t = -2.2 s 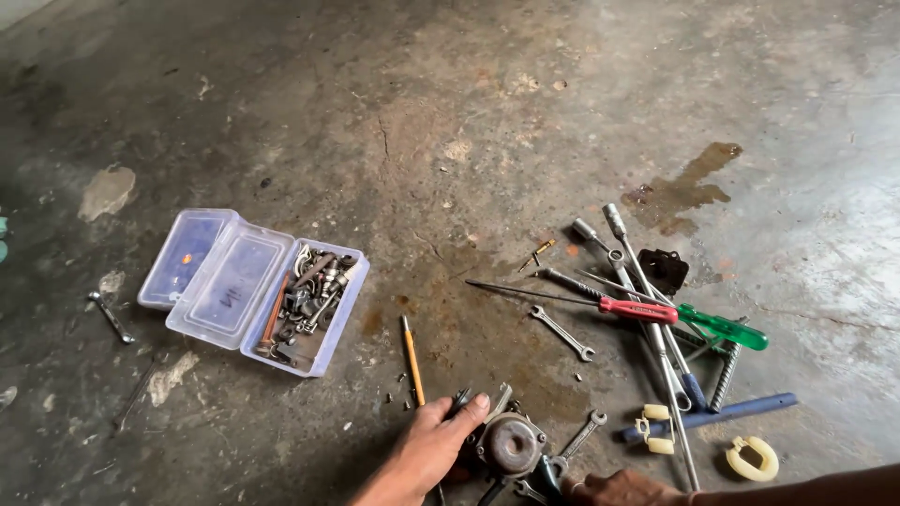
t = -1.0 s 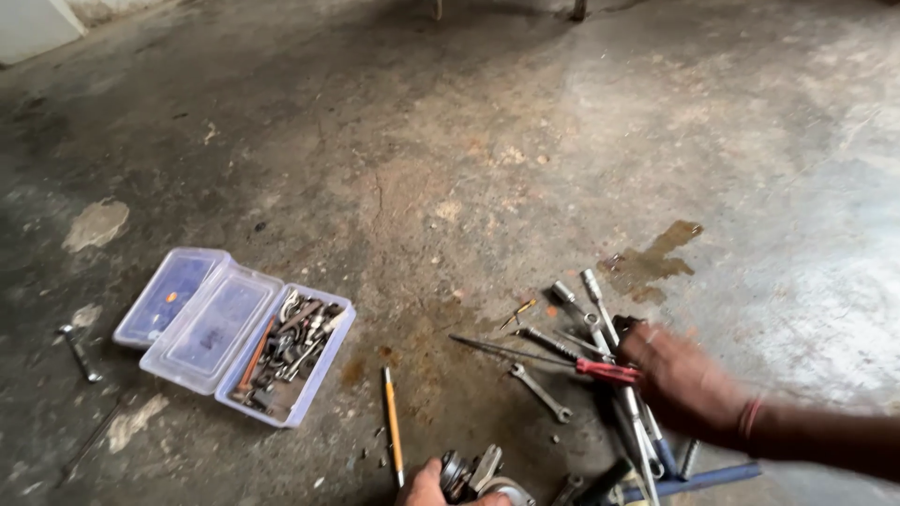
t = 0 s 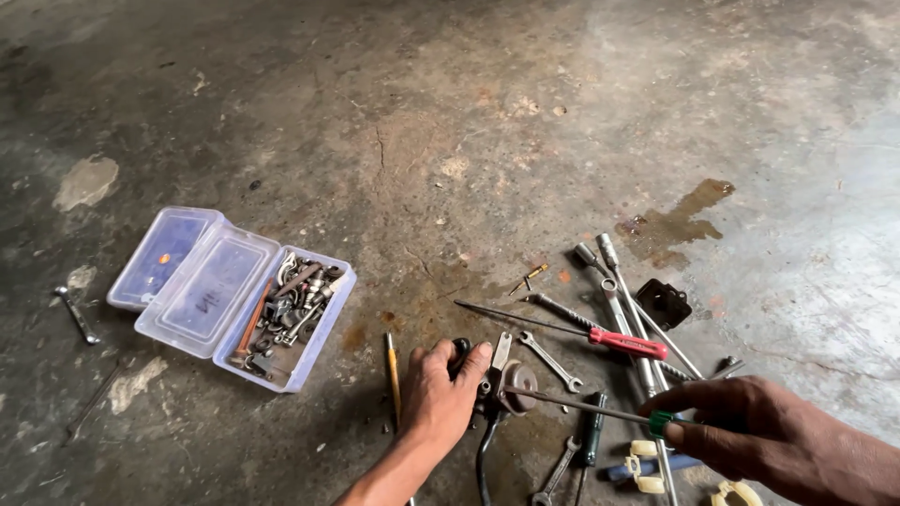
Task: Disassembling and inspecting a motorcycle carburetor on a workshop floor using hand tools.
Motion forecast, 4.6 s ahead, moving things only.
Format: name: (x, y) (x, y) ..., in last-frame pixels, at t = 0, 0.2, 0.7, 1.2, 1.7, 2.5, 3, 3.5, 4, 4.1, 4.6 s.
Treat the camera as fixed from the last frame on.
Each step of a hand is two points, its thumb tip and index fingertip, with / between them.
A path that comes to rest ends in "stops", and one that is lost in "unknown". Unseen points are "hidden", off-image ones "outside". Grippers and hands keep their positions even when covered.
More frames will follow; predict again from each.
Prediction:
metal carburetor: (503, 384) (505, 386) (505, 386) (503, 430) (483, 399) (483, 399) (483, 399) (483, 399) (483, 399) (483, 399) (506, 416)
green-handled screwdriver: (655, 422) (661, 423) (661, 416) (629, 412) (620, 439) (603, 490) (599, 501) (632, 472) (640, 464) (639, 430) (731, 462)
left hand: (489, 350)/(465, 366) (493, 350)/(467, 364) (485, 351)/(461, 362) (470, 384)/(464, 397) (447, 400)/(441, 400) (472, 422)/(472, 408) (522, 459)/(508, 437) (460, 431)/(480, 435) (481, 421)/(495, 429) (477, 399)/(472, 384) (540, 470)/(493, 374)
right hand: (659, 423)/(650, 415) (678, 422)/(668, 421) (686, 417)/(674, 417) (646, 414)/(641, 410) outside/(656, 489) (655, 504)/(632, 474) (631, 502)/(628, 500) (655, 466)/(679, 479) (670, 490)/(661, 464) (673, 461)/(667, 426) (758, 461)/(750, 453)

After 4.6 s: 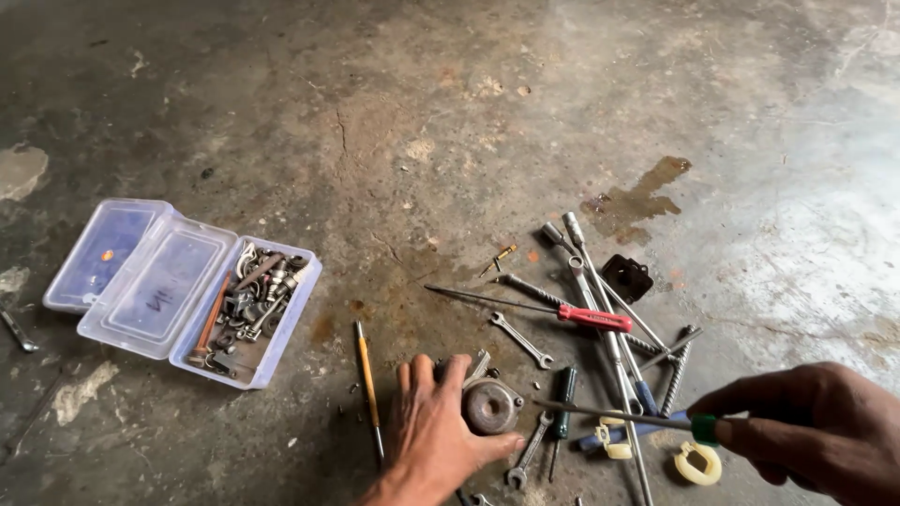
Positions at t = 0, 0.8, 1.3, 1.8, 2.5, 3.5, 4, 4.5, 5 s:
metal carburetor: (487, 405) (508, 421) (489, 350) (471, 320) (454, 318) (445, 318) (450, 325) (456, 327) (461, 306)
green-handled screwdriver: (697, 427) (687, 428) (658, 397) (656, 388) (653, 378) (641, 363) (651, 366) (639, 373) (654, 372)
left hand: (517, 452)/(467, 359) (531, 449)/(481, 361) (531, 426)/(484, 343) (537, 369)/(490, 312) (537, 368)/(489, 302) (535, 368)/(482, 303) (539, 371)/(484, 305) (538, 372)/(491, 308) (535, 364)/(497, 305)
right hand: (722, 424)/(713, 417) (705, 428)/(695, 426) (671, 412)/(651, 395) (670, 401)/(663, 386) (668, 386)/(650, 364) (651, 376)/(642, 352) (662, 370)/(653, 360) (650, 356)/(622, 362) (639, 347)/(631, 361)

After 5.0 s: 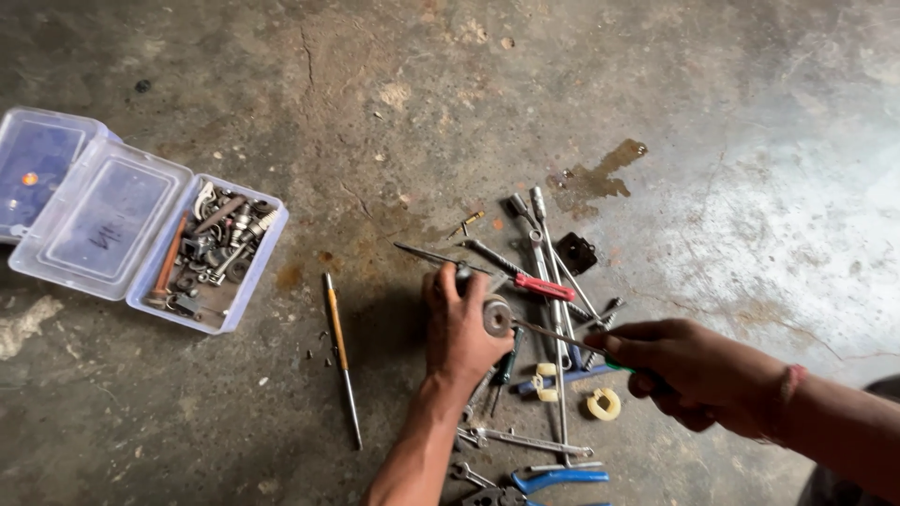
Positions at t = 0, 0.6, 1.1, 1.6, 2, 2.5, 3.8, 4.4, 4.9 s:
metal carburetor: (495, 316) (495, 310) (497, 318) (501, 317) (503, 320) (510, 313) (513, 310) (513, 310) (526, 330)
green-handled screwdriver: (610, 357) (606, 350) (609, 360) (612, 365) (627, 369) (613, 380) (595, 346) (585, 328) (599, 337)
left hand: (507, 329)/(483, 278) (512, 325)/(487, 275) (504, 332)/(491, 284) (512, 336)/(494, 279) (520, 348)/(488, 274) (525, 344)/(501, 274) (536, 330)/(498, 275) (540, 329)/(493, 284) (556, 360)/(499, 282)
right hand: (605, 340)/(592, 343) (608, 351)/(597, 347) (629, 381)/(586, 346) (623, 367)/(604, 354) (634, 363)/(617, 374) (625, 392)/(604, 361) (588, 324)/(575, 339) (574, 345)/(560, 336) (591, 347)/(590, 332)

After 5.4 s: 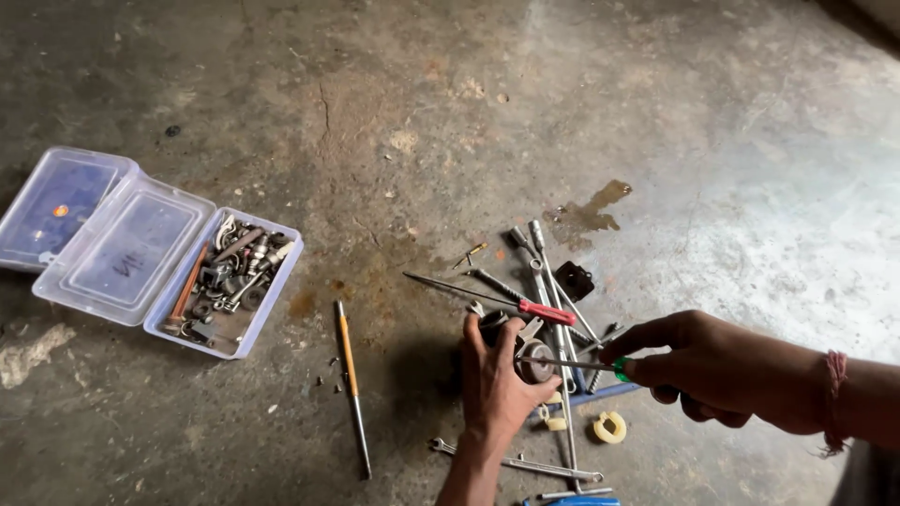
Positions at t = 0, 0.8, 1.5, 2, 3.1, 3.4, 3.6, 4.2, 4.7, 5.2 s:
metal carburetor: (530, 358) (541, 359) (542, 348) (541, 346) (542, 344) (539, 343) (536, 340) (543, 339) (537, 335) (536, 328)
green-handled screwdriver: (619, 368) (651, 369) (652, 375) (646, 370) (633, 370) (639, 356) (635, 379) (653, 337) (637, 364) (636, 350)
left hand: (560, 380)/(513, 313) (560, 386)/(531, 321) (558, 371)/(535, 317) (565, 366)/(535, 316) (562, 365)/(531, 312) (558, 364)/(530, 310) (556, 360)/(529, 309) (555, 354)/(532, 306) (558, 354)/(528, 301) (559, 342)/(522, 294)
right hand: (633, 373)/(612, 363) (654, 350)/(638, 361) (649, 356)/(635, 369) (659, 383)/(622, 370) (652, 394)/(613, 369) (638, 368)/(611, 355) (646, 374)/(635, 390) (679, 320)/(668, 341) (646, 353)/(625, 360) (639, 333)/(630, 348)

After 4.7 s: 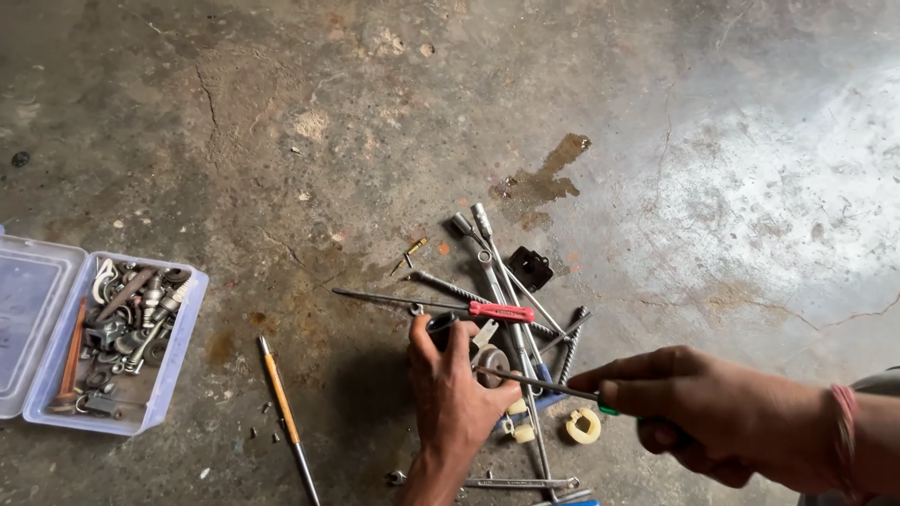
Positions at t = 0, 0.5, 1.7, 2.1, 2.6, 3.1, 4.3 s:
metal carburetor: (487, 363) (485, 353) (490, 342) (491, 341) (495, 353) (492, 354) (522, 363)
green-handled screwdriver: (603, 402) (555, 338) (570, 301) (580, 301) (624, 334) (678, 419) (696, 412)
left hand: (514, 381)/(472, 323) (515, 365)/(465, 313) (519, 360)/(470, 305) (519, 360)/(470, 303) (513, 364)/(482, 312) (516, 386)/(507, 314) (543, 404)/(509, 291)
right hand: (612, 393)/(589, 393) (603, 363)/(595, 374) (601, 356)/(594, 365) (610, 377)/(599, 377) (620, 387)/(582, 347) (644, 382)/(634, 371) (665, 426)/(658, 402)

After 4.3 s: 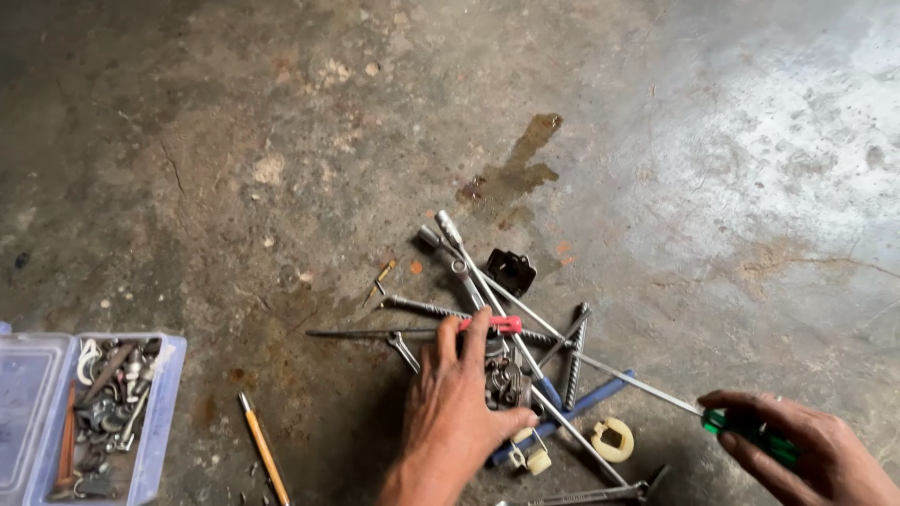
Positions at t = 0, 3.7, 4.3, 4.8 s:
green-handled screwdriver: (707, 416) (760, 438) stops
red-handled screwdriver: (463, 326) (539, 254) (560, 271) (559, 268)
left hand: (533, 423)/(480, 303) (584, 356)/(563, 342) (593, 358)/(567, 344) (586, 357)/(559, 325)

